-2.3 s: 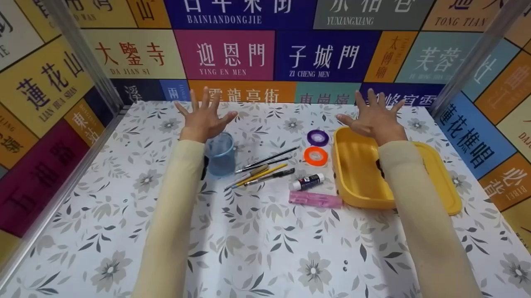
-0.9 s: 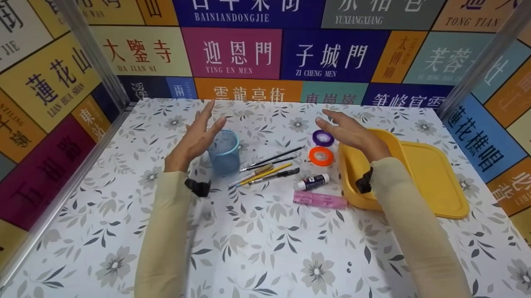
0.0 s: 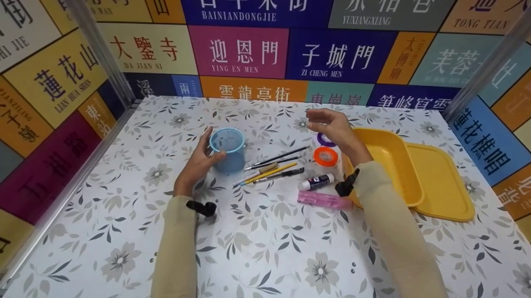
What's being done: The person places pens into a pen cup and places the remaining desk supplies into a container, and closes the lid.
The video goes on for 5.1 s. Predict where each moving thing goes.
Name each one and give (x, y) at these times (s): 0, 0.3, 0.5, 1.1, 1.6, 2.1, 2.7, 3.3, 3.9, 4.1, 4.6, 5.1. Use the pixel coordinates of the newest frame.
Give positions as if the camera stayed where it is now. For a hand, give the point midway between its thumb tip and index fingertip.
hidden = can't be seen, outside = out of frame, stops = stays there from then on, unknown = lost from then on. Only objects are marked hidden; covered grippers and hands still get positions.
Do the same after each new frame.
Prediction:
dark green paintbrush: (281, 156) (281, 156) (281, 156) (281, 156) (281, 156) (281, 156) (279, 156) (277, 150) (281, 140) (277, 135) (269, 129) (261, 119)
left hand: (225, 134) (228, 139) (229, 139) (232, 144) stops
right hand: (312, 115) (309, 118) (308, 119) (306, 130) (305, 136) (303, 142) (302, 145) (304, 134) (302, 105) (299, 104) (287, 98) (278, 86)

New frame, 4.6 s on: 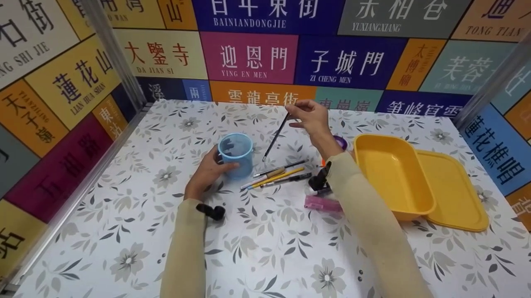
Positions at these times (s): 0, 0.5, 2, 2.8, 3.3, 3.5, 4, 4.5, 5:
dark green paintbrush: (277, 134) (269, 124) (250, 145) (246, 138) stops
right hand: (295, 103) (287, 92) (263, 122) (286, 131) (300, 140) (302, 143) (307, 150) (306, 155) (306, 156)

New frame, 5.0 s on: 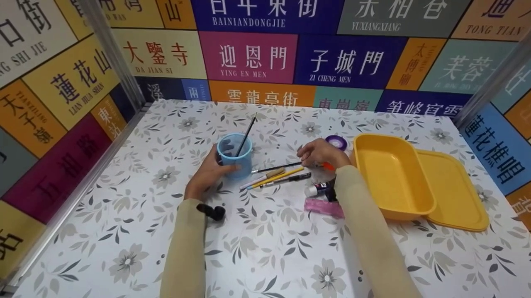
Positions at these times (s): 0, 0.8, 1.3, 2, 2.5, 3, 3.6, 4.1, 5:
dark blue paintbrush: (278, 167) (278, 158) (276, 151) (274, 146) (274, 137) (271, 132) (259, 133) (254, 140) (248, 147)
right hand: (306, 156) (309, 141) (305, 125) (297, 120) (298, 109) (296, 103) (285, 103) (272, 116) (264, 129)

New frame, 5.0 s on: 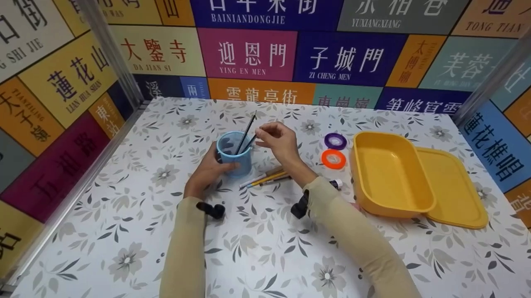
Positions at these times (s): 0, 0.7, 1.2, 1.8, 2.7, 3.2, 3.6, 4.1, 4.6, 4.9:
white pen with gold cap: (262, 175) (262, 175) (262, 175) (262, 175) (262, 175) (262, 173) (265, 170) (269, 163) (275, 157) (280, 151)
right hand: (264, 126) (273, 137) (277, 149) (282, 162) (285, 163) (286, 162) (288, 157) (291, 145) (293, 132) (294, 124)

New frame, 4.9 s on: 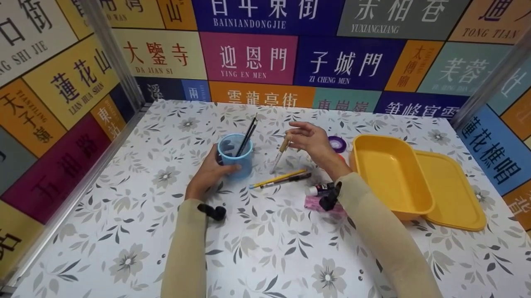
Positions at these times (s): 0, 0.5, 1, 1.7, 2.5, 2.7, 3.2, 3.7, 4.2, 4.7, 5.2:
white pen with gold cap: (280, 153) (281, 145) (274, 142) (260, 134) (253, 141) (249, 145) (243, 148) stops
right hand: (294, 126) (299, 116) (293, 113) (282, 106) (272, 117) (269, 122) (271, 128) (284, 145) (297, 158) (300, 164) (303, 165)

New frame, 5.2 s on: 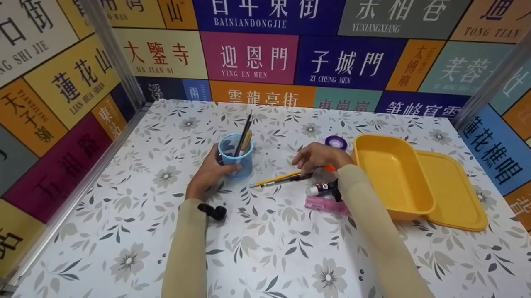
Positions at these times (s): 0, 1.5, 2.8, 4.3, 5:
yellow paintbrush with blue tip: (278, 178) (276, 158) (277, 138) (256, 138) (252, 143)
right hand: (303, 165) (302, 132) (302, 101) (278, 110) (277, 121)

